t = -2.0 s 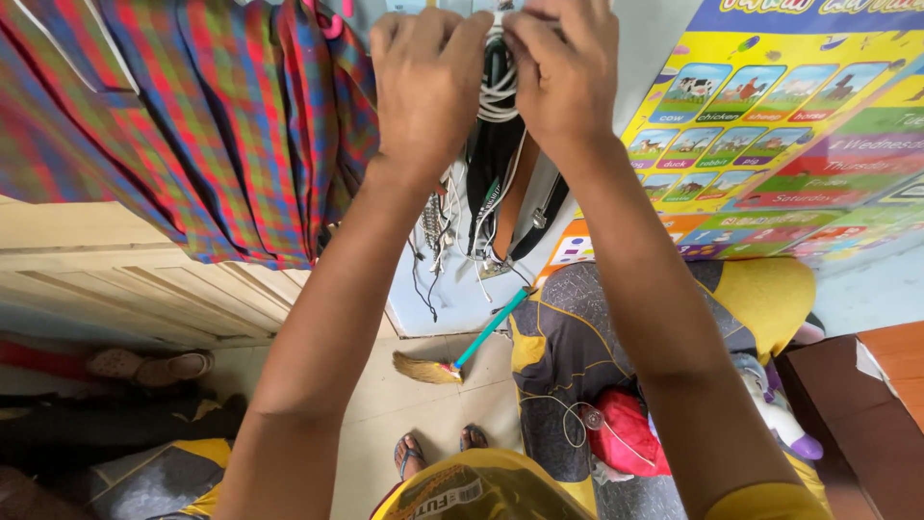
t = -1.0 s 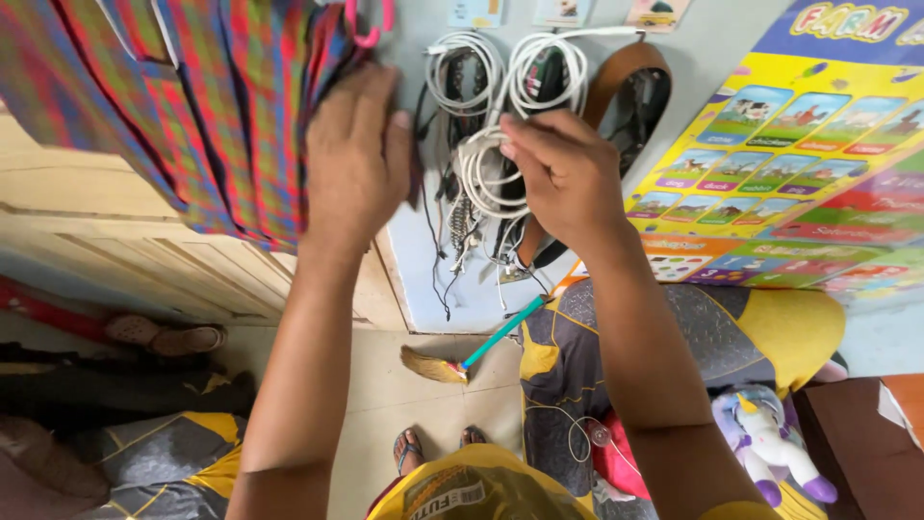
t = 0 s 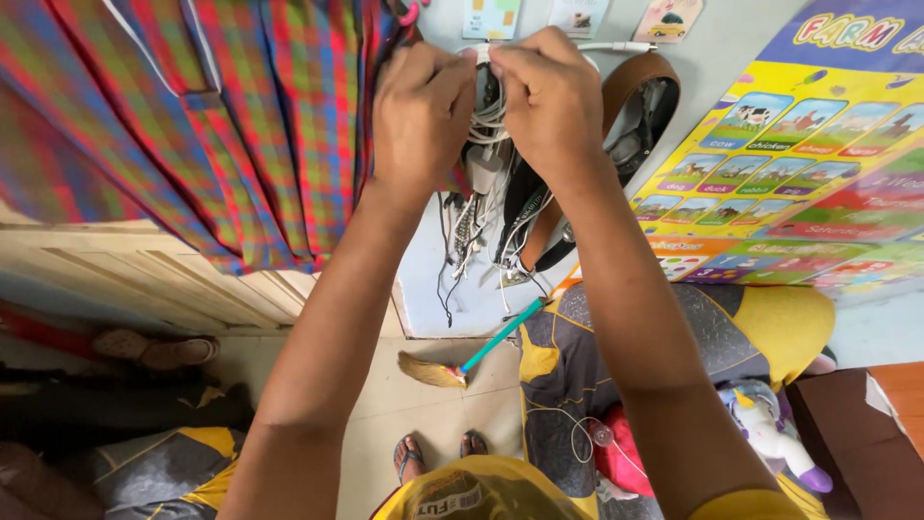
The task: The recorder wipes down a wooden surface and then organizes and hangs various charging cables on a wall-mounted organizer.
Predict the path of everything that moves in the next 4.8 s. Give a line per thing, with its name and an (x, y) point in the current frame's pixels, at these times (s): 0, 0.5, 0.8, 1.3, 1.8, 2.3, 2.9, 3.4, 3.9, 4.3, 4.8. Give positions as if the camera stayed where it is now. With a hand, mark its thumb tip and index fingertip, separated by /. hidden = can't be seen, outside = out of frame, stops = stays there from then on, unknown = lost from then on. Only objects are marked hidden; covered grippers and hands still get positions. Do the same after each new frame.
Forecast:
small coiled white cable: (487, 98) (490, 110) (493, 128) (500, 197) (525, 215) (495, 204) (486, 180) (489, 193) (490, 184) stops
left hand: (472, 70)/(468, 71) (481, 83)/(475, 46) (479, 104)/(476, 69) (479, 193)/(469, 155) (495, 181)/(474, 144) (472, 179)/(473, 154) (466, 174)/(466, 155) (468, 206)/(466, 200) (477, 209)/(466, 194) (461, 184)/(461, 169) (459, 191)/(455, 164)
right hand: (513, 64)/(495, 50) (504, 82)/(506, 47) (507, 101)/(505, 79) (524, 182)/(526, 168) (537, 198)/(541, 194) (504, 183)/(504, 177) (498, 178)/(507, 150) (504, 185)/(501, 154) (513, 174)/(506, 147) (506, 193)/(496, 181) (502, 191)/(495, 175)

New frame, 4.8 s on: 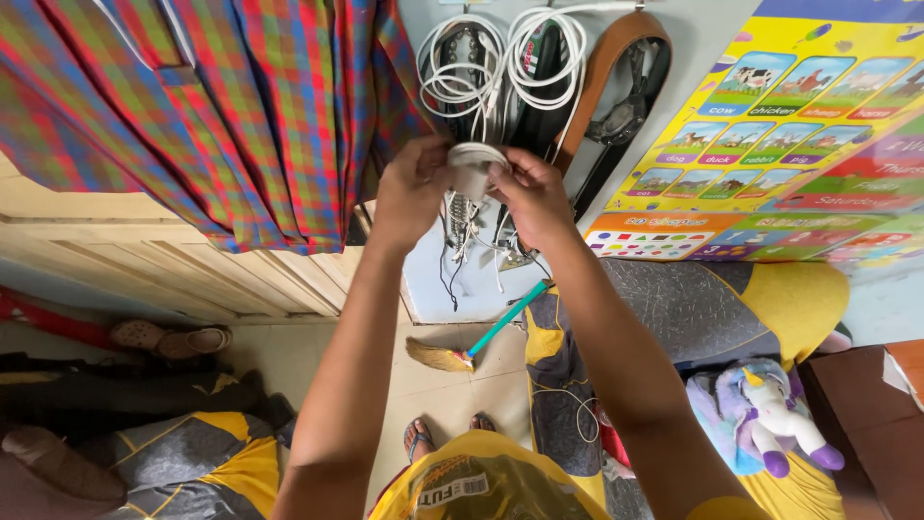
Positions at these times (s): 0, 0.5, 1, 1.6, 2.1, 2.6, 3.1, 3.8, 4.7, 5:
small coiled white cable: (476, 159) (480, 133) (475, 133) (469, 180) (467, 169) stops
white charger with coiled cable: (461, 69) (472, 61) (470, 63) (457, 117) (457, 133) (473, 56) (465, 50) stops
left hand: (450, 168)/(445, 141) (456, 58)/outside (438, 55)/(423, 42) (426, 103)/(412, 95) (437, 110)/(425, 98) (452, 47)/(452, 8) (448, 39)/(450, 9) (452, 32)/(449, 9) (458, 49)/(446, 12) (457, 63)/(449, 28)
right hand: (495, 168)/(488, 151) (495, 143)/(490, 131) (485, 140)/(484, 122) (475, 180)/(486, 136) (455, 117)/(449, 83) (489, 40)/(472, 12) (481, 41)/(474, 12) (483, 43)/(479, 18) (480, 50)/(486, 20) (488, 69)/(495, 39)

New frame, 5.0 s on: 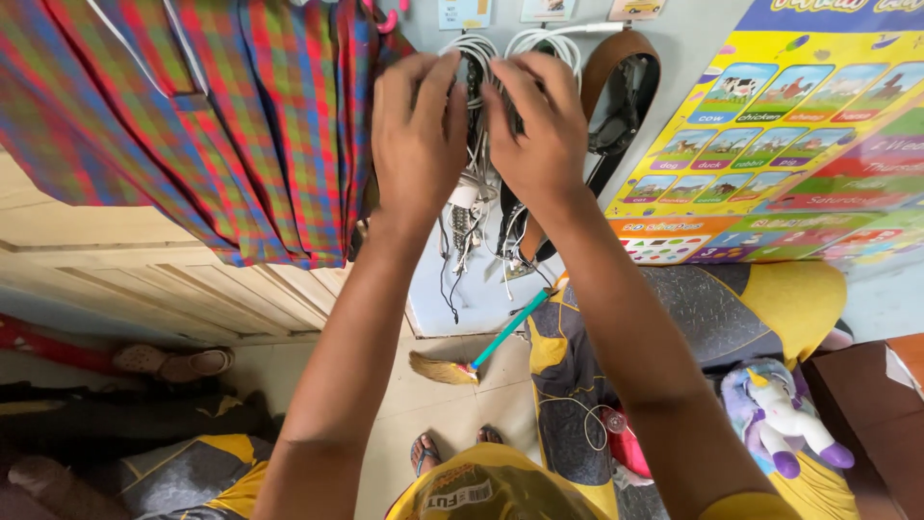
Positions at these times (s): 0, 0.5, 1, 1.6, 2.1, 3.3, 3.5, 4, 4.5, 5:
left hand: (457, 85)/(450, 53) (519, 287)/(530, 266) (614, 465)/(624, 450) outside outside unknown
right hand: (487, 89)/(493, 62) (566, 259)/(568, 247) (666, 519)/(673, 511) outside outside unknown

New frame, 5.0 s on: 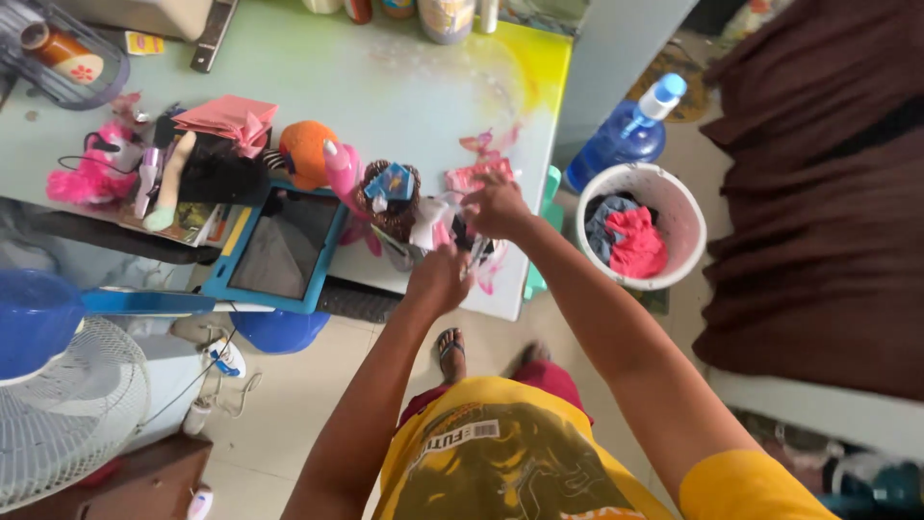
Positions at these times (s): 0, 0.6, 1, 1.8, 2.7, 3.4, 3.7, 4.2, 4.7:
black charger with cable: (462, 231) (482, 154) (546, 66) (544, 105) (564, 132) (599, 104) (604, 155) (550, 129) (571, 163)
crumpled white paper: (430, 222) (427, 214) (484, 87) stops
left hand: (471, 276)/(464, 261) (448, 240)/(432, 230) (461, 194)/(457, 178) (444, 164)/(450, 166) (501, 100)/(490, 91) (576, 149)/(561, 156) (540, 91)/(532, 94) (550, 155)/(540, 161) (526, 146)/(525, 134)
right hand: (465, 211)/(460, 201) (492, 127)/(483, 118) (567, 20)/(556, 16) (575, 58)/(564, 52) (590, 116)/(551, 112) (611, 56)/(606, 32) (587, 147)/(552, 155) (550, 138)/(537, 123) (564, 134)/(557, 151)

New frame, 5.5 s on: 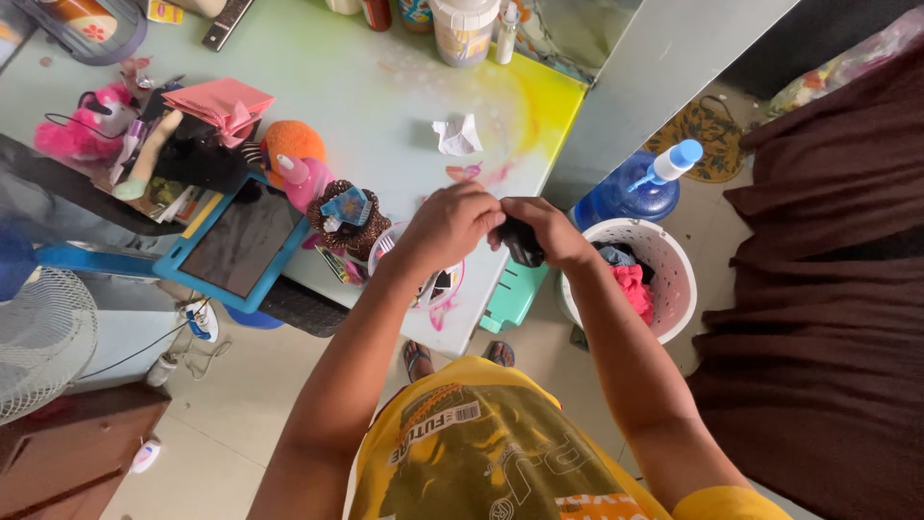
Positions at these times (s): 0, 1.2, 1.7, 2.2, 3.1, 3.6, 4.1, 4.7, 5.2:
black charger with cable: (518, 238) (504, 230) (509, 249) (481, 199) (490, 233) (472, 233) (436, 235) (490, 270) (418, 351)
left hand: (501, 217)/(492, 216) (474, 210)/(470, 192) (476, 210)/(480, 197) (460, 195)/(463, 180) (454, 213)/(452, 200) (445, 218)/(446, 216) (413, 221)/(399, 185) (409, 240)/(415, 235) (370, 358)/(375, 350)
right hand: (506, 208)/(487, 219) (502, 177)/(475, 181) (494, 205)/(481, 227) (476, 210)/(473, 174) (480, 208)/(468, 197) (466, 201)/(462, 173) (428, 196)/(426, 184) (476, 251)/(469, 241) (398, 329)/(391, 321)

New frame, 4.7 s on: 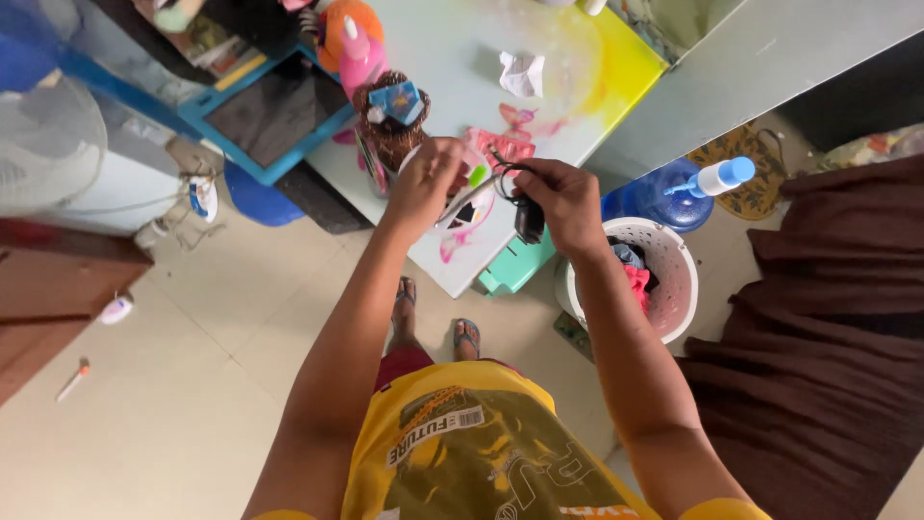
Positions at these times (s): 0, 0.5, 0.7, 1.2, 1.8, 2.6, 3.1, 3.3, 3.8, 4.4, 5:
black charger with cable: (524, 207) (426, 268) (320, 323) outside outside outside outside outside outside outside hidden
left hand: (455, 149)/(460, 148) (377, 262)/(383, 257) (263, 341)/(272, 330) outside outside outside outside outside outside unknown
right hand: (517, 182)/(513, 171) (414, 239)/(408, 231) (287, 306)/(279, 299) outside outside outside outside outside outside outside unknown

